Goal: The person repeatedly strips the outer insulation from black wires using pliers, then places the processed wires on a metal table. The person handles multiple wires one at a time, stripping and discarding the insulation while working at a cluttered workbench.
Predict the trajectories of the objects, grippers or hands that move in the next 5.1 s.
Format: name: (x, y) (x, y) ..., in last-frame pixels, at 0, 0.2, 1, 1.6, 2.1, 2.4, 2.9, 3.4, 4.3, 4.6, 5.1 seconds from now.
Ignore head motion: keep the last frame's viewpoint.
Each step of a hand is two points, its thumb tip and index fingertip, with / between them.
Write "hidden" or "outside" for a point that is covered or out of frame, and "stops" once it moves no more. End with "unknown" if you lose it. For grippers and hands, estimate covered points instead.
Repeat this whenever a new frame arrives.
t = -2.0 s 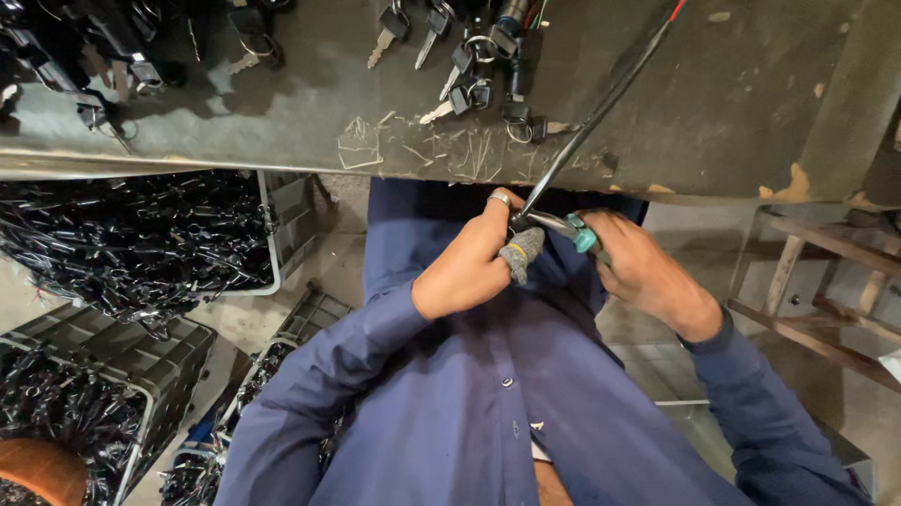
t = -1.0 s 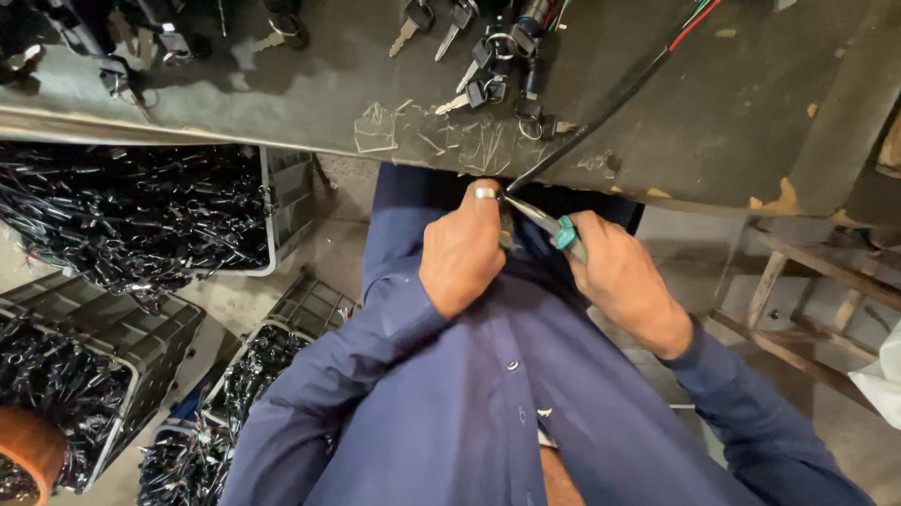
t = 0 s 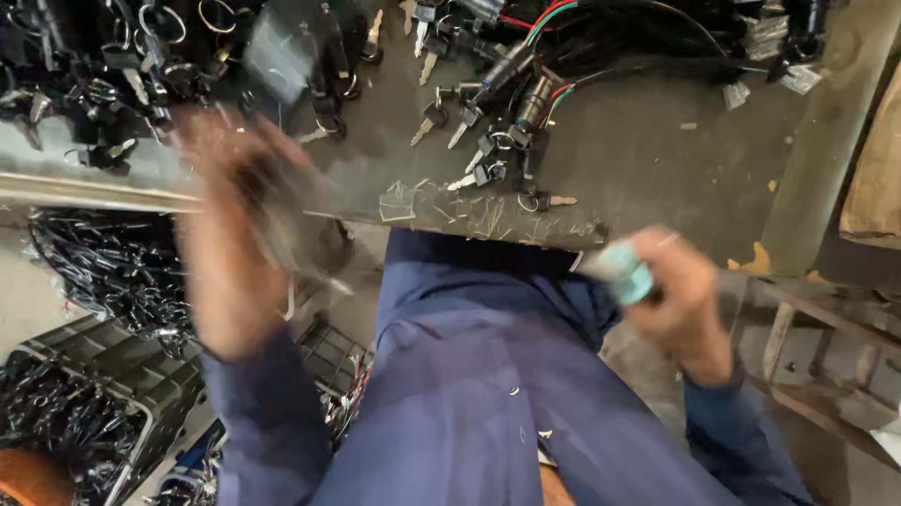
teal-handled needle-nose pliers: (619, 271) (630, 175) (688, 114) (688, 114) (688, 114) (688, 114) (688, 114) (688, 114) (688, 114) (688, 114) (677, 124)
ignition switch with black cable: hidden hidden (678, 253) (676, 277) (634, 247) (639, 243) (643, 262) (641, 274) (607, 220) (623, 243) (567, 143)
left hand: (292, 168)/(244, 126) (403, 72)/(384, 10) (576, 288)/(592, 265) (582, 315)/(596, 291) (561, 272)/(563, 275) (553, 274)/(552, 270) (537, 292)/(548, 246) (554, 312)/(569, 270) (557, 276)/(561, 241) (572, 283)/(575, 254) (532, 223)/(524, 203)
right hand: (606, 268)/(605, 244) (632, 211)/(661, 161) outside outside (743, 287)/(708, 285) (818, 232)/(727, 209) (593, 288)/(589, 272) (573, 284)/(607, 221) (553, 304)/(557, 275) (562, 305)/(560, 282) (647, 155)/(700, 125)

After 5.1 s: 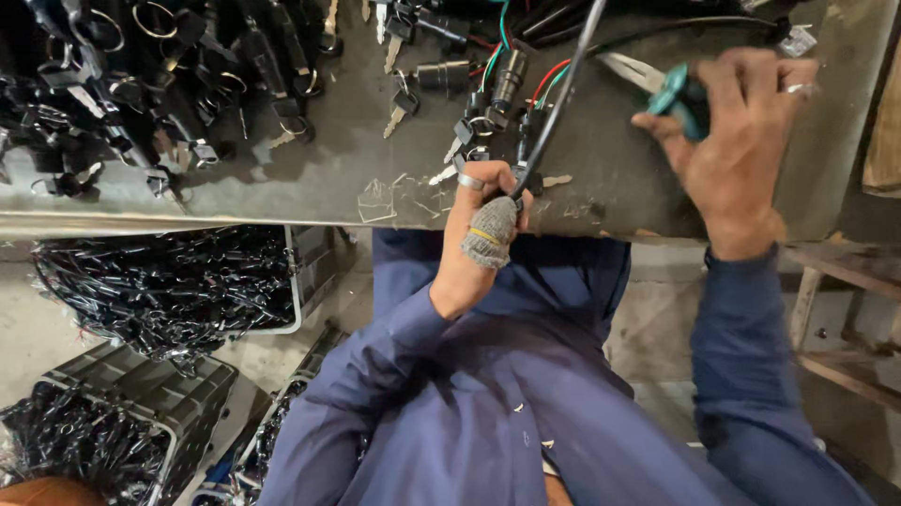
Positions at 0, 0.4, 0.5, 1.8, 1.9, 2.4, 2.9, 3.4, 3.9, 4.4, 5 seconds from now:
teal-handled needle-nose pliers: (669, 91) (589, 266) (592, 265) (578, 262) (576, 269) (546, 280) (576, 261) (565, 253) (550, 272) (554, 277) (639, 176)
ignition switch with black cable: (553, 119) (605, 186) (606, 215) (547, 169) (544, 176) (594, 205) (542, 171) (538, 172) (542, 177) (532, 193) hidden
ignition switch with black cable: (581, 55) (581, 55) (581, 55) (581, 55) (581, 55) (581, 55) (581, 55) (581, 55) (581, 55) (581, 55) (607, 64)
left hand: (520, 206)/(511, 185) (543, 224)/(550, 203) (548, 240)/(554, 213) (523, 273)/(519, 237) (525, 267)/(522, 242) (527, 295)/(534, 264) (526, 270)/(516, 238) (510, 271)/(503, 240) (481, 275)/(483, 231) (473, 315)/(484, 247) (557, 93)/(549, 76)
right hand: (639, 127)/(695, 92) (580, 306)/(579, 255) (586, 301)/(584, 240) (600, 286)/(584, 243) (601, 285)/(583, 245) (575, 297)/(562, 265) (602, 282)/(578, 238) (593, 269)/(573, 234) (554, 289)/(554, 257) (568, 295)/(556, 266) (666, 202)/(659, 166)

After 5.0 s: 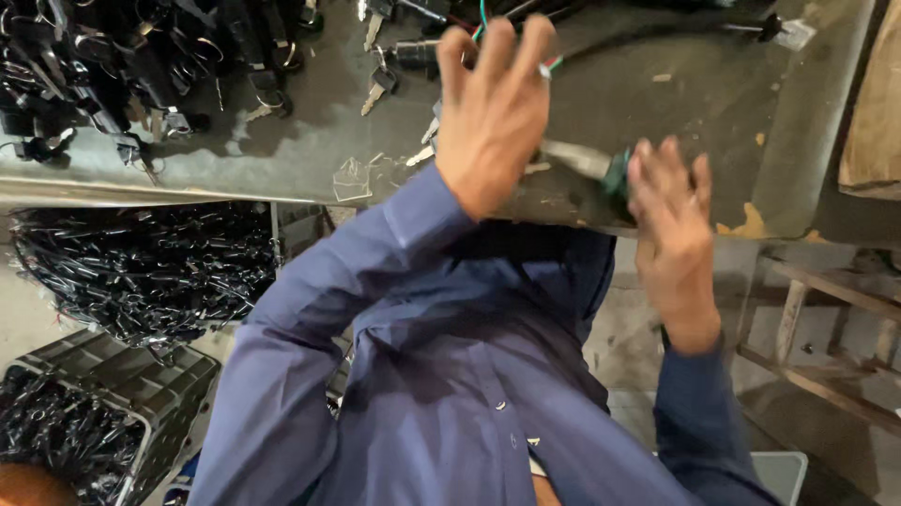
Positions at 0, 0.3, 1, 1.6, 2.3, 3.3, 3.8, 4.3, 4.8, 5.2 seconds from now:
teal-handled needle-nose pliers: (615, 171) (645, 98) (645, 98) (645, 98) (645, 98) (645, 98) (695, 165) (584, 272) (569, 258) (558, 266)
ignition switch with black cable: (570, 53) (634, 151) (654, 277) (605, 224) (616, 238) (664, 220) (559, 112) (607, 246) (555, 171) (547, 169)
left hand: (533, 89)/(524, 71) (562, 204)/(584, 140) (563, 297)/(583, 270) (524, 265)/(524, 206) (523, 291)/(541, 236) (580, 259)/(579, 225) (505, 200)/(500, 183) (540, 279)/(554, 224) (515, 268)/(515, 223) (509, 256)/(504, 234)
right hand: (642, 197)/(633, 161) (680, 162)/(642, 104) outside/(895, 146) (595, 244)/(597, 224) (535, 253)/(576, 194) (593, 257)/(581, 238) (669, 190)/(690, 171) (591, 281)/(584, 243) (585, 284)/(572, 231) (578, 290)/(564, 247)

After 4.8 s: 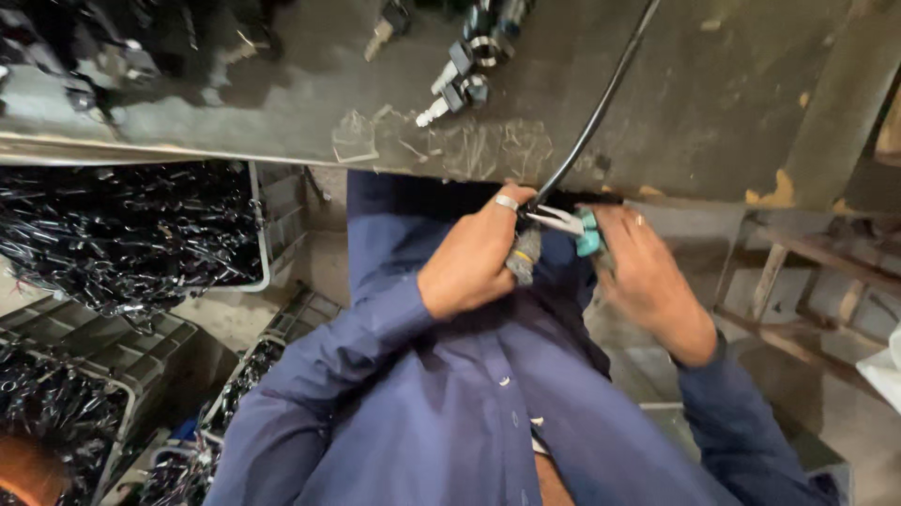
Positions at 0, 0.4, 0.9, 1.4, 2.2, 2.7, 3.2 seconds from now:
teal-handled needle-nose pliers: (584, 232) (567, 239) (557, 238) (542, 244) (562, 227) (676, 109) (674, 91)
large heap of black ignition switches with keys: (106, 39) (106, 39) (106, 39) (106, 39) (106, 39) outside (73, 26)
left hand: (530, 242)/(531, 194) (521, 228)/(515, 205) (489, 216)/(491, 187) (505, 238)/(512, 196) (108, 87)/(67, 1) outside outside
right hand: (597, 259)/(588, 203) (584, 264)/(574, 218) (554, 252)/(566, 230) (551, 258)/(546, 225) (544, 246)/(547, 230) (649, 143)/(700, 93) (661, 121)/(704, 77)

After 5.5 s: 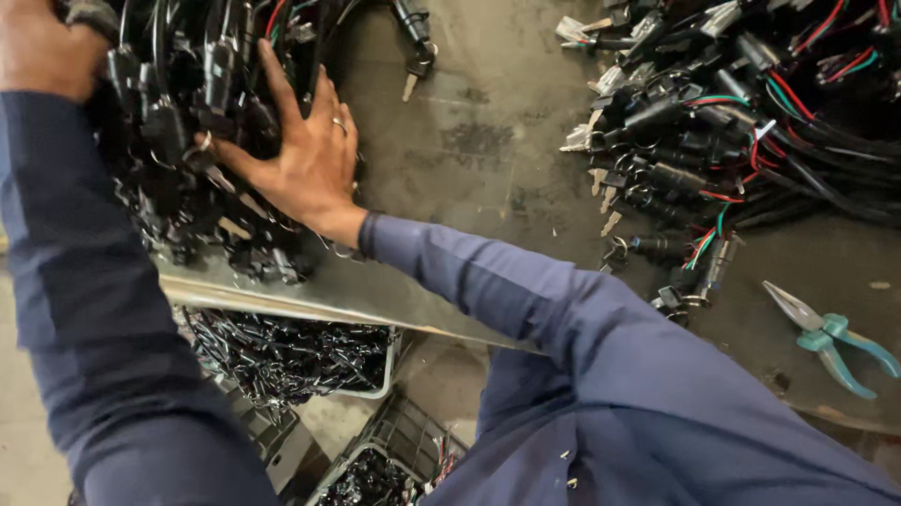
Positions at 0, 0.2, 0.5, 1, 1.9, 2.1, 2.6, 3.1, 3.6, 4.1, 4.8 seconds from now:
teal-handled needle-nose pliers: (822, 332) (822, 332) (822, 332) (822, 332) (819, 369) (826, 361) (835, 389) (847, 423) stops
ignition switch with black cable: hidden hidden hidden hidden hidden hidden (899, 417) outside outside (816, 479) outside
large heap of black ignition switches with keys: (211, 119) (199, 119) (177, 87) (472, 334) stops
bunch of ignition switches with red and green wires: (781, 155) (781, 155) (781, 155) (781, 155) (752, 219) (746, 234) (788, 352) stops
left hand: (85, 21)/outside (110, 39)/(86, 5) (213, 43)/outside (418, 112)/(434, 74) unknown
right hand: (203, 151)/(266, 40) (181, 129)/(251, 19) (206, 117)/outside (800, 415)/(865, 363) (830, 408)/(841, 392) (848, 403)/(853, 391) outside outside outside (755, 499)/(758, 476) outside

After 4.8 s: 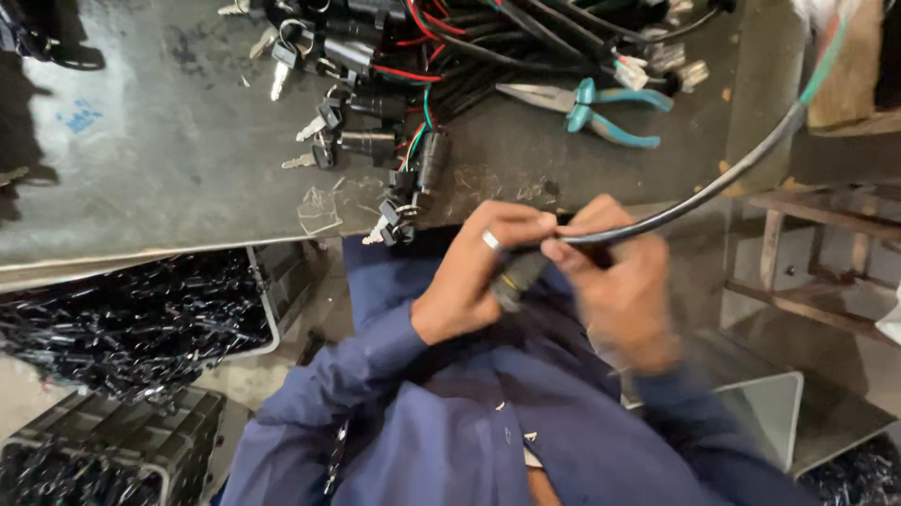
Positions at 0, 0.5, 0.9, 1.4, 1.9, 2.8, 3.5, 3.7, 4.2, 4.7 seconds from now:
teal-handled needle-nose pliers: (583, 105) (583, 105) (583, 105) (583, 105) (583, 105) (616, 109) (569, 262) (572, 255) (552, 253) (540, 264)
ignition switch with black cable: (633, 229) (631, 202) (548, 153) (613, 238) (593, 187) (578, 177) (592, 251) (546, 220) (528, 184) (541, 193)
left hand: (538, 288)/(561, 233) (537, 280)/(542, 228) (517, 236)/(511, 197) (567, 299)/(574, 240) (553, 250)/(558, 209) (520, 237)/(507, 206) (526, 280)/(535, 236) (510, 266)/(519, 227) (505, 268)/(496, 248) (472, 251)/(470, 229)
right hand: (543, 240)/(563, 233) (549, 247)/(556, 242) (534, 273)/(528, 226) (564, 286)/(560, 267) (557, 269)/(556, 248) (610, 165)/(656, 130) (566, 259)/(563, 234) (584, 277)/(567, 229) (577, 277)/(557, 236) (552, 279)/(546, 252)

